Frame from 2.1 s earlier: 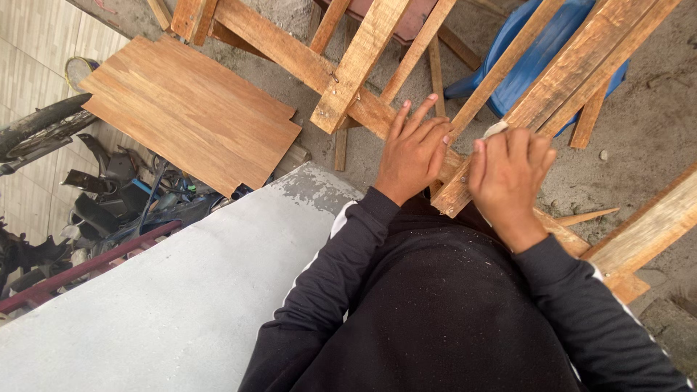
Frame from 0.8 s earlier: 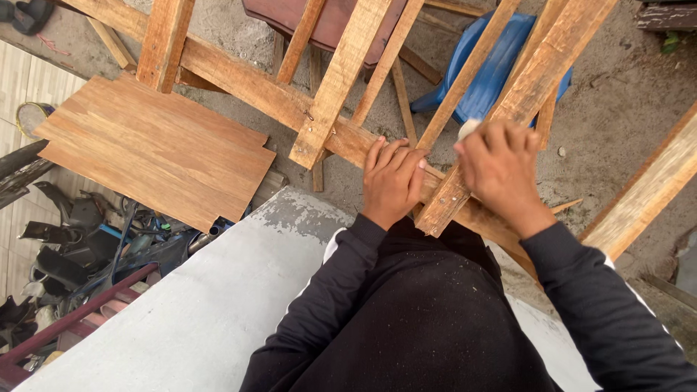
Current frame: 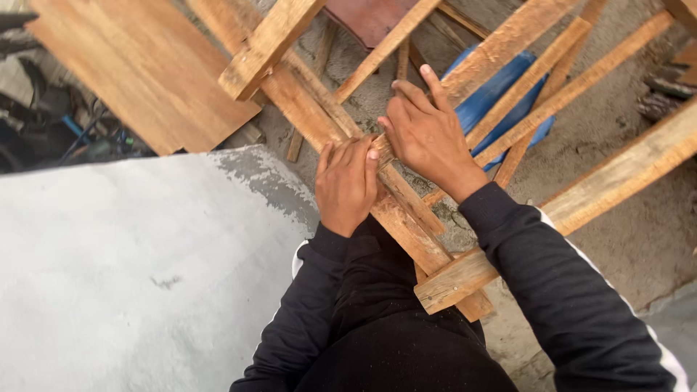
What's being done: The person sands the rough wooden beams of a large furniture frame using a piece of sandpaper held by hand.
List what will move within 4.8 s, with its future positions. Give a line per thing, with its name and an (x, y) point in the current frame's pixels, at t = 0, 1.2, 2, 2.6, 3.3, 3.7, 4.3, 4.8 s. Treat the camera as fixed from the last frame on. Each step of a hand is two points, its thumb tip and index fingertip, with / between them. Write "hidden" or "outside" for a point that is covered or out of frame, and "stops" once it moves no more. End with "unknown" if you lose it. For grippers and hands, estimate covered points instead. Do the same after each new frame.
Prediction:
left hand: (372, 150)/(369, 136) (387, 144)/(380, 145) (385, 134)/(374, 124) (380, 136)/(374, 131) (409, 101)/(402, 100) (408, 102)/(408, 110) (404, 98)/(401, 106) (408, 98)/(404, 103)
right hand: (382, 119)/(397, 119) (383, 128)/(398, 129) (389, 128)/(402, 127) (450, 82)/(450, 77) (434, 77)/(442, 75) (442, 77)/(455, 80) (448, 61)/(470, 65) (489, 13)/(506, 15)

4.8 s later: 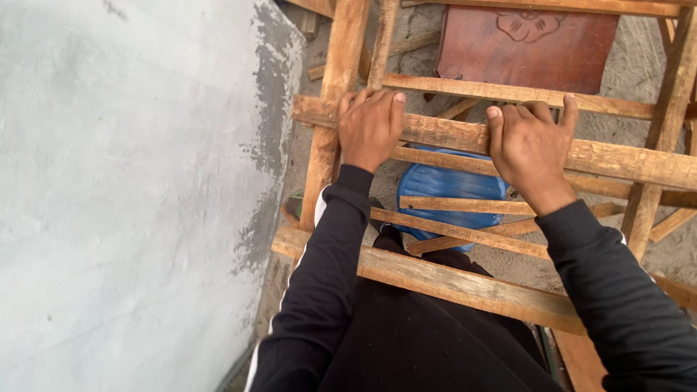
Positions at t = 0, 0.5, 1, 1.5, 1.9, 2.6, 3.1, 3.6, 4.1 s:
left hand: (401, 92)/(398, 98) (450, 44)/(443, 47) (463, 47)/(456, 70) (438, 82)/(432, 94) (429, 93)/(423, 97) (384, 94)/(384, 94) (379, 97)/(380, 95) (371, 108)/(374, 91) (371, 103)/(375, 94)
right hand: (498, 112)/(505, 131) (486, 104)/(497, 125) (459, 109)/(467, 121) (463, 103)/(462, 107) (454, 104)/(461, 119) (435, 100)/(439, 115) (419, 111)/(426, 125) (422, 105)/(428, 120) (453, 116)/(458, 130)

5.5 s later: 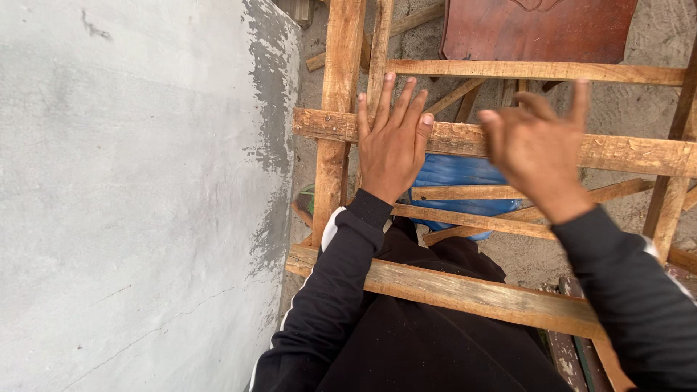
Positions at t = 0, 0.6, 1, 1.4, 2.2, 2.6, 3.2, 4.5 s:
small reddish-brown sandpaper piece: hidden hidden hidden hidden hidden (522, 119) (532, 124) (508, 122)
left hand: (429, 117)/(423, 92) (428, 114)/(426, 99) (426, 111)/(423, 97) (426, 110)/(422, 96) (378, 115)/(382, 91) (377, 112)/(382, 97) (376, 109)/(383, 98) (377, 110)/(384, 103)
right hand: (492, 119)/(506, 139) (537, 112)/(550, 143) (513, 97)/(535, 148) (539, 101)/(564, 153) (540, 141)/(551, 132) (476, 171)/(527, 107) (523, 145)/(542, 110) (506, 129)/(516, 117)

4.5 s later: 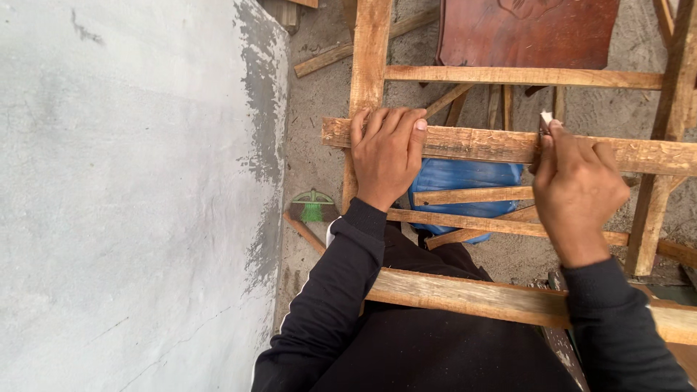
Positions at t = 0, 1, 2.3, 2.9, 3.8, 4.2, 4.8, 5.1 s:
small reddish-brown sandpaper piece: (547, 131) (535, 132) (531, 139) (465, 142) (485, 144) (480, 142) (551, 148) (515, 144)
right hand: (547, 137)/(553, 125) (538, 139)/(549, 115) (542, 137)/(540, 126) (458, 148)/(482, 107) (471, 161)/(495, 105) (464, 158)/(494, 103) (537, 152)/(567, 108) (497, 157)/(526, 104)

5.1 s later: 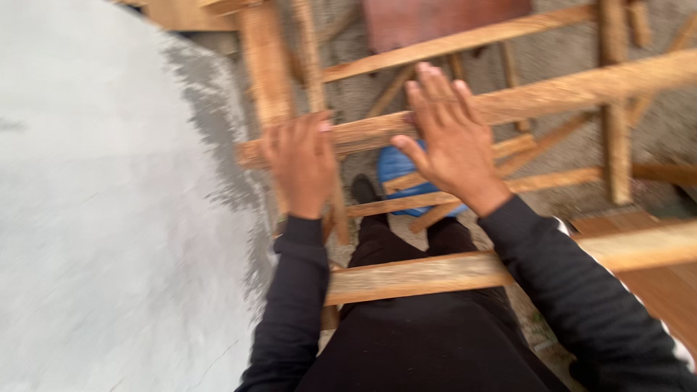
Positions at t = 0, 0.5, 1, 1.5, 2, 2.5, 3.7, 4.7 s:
small reddish-brown sandpaper piece: (414, 119) (549, 89) (515, 95) (483, 101) (438, 111) (492, 100) hidden hidden
left hand: (324, 126)/(326, 116) (436, 123)/(420, 84) (443, 107)/(429, 78) (427, 116)/(410, 82) (383, 116)/(377, 87) (379, 119)/(375, 95) (597, 69)/(583, 34) (606, 68)/(587, 26)
right hand: (398, 137)/(414, 78) (533, 103)/(554, 66) (509, 119)/(522, 65) (476, 122)/(488, 66) (432, 119)/(444, 76) (499, 96)/(508, 66) (617, 77)/(625, 28) outside

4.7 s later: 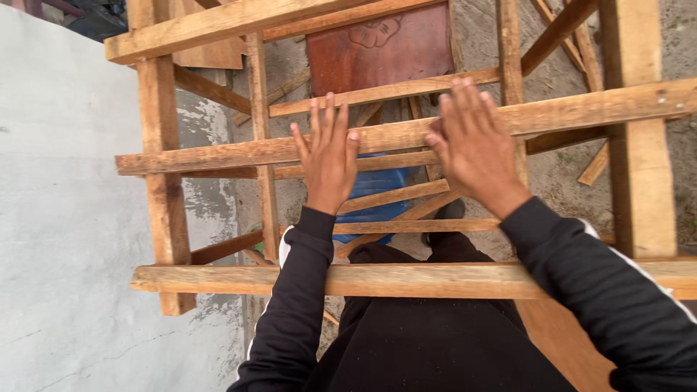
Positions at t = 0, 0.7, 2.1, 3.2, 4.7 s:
small reddish-brown sandpaper piece: hidden (576, 96) (497, 113) (495, 111) hidden
left hand: (357, 131)/(347, 99) (437, 128)/(433, 96) (438, 127)/(435, 98) (363, 142)/(353, 106) (315, 124)/(323, 122)
right hand: (431, 135)/(449, 90) (557, 102)/(583, 61) (481, 130)/(511, 78) (462, 118)/(499, 80) (429, 116)/(447, 86)

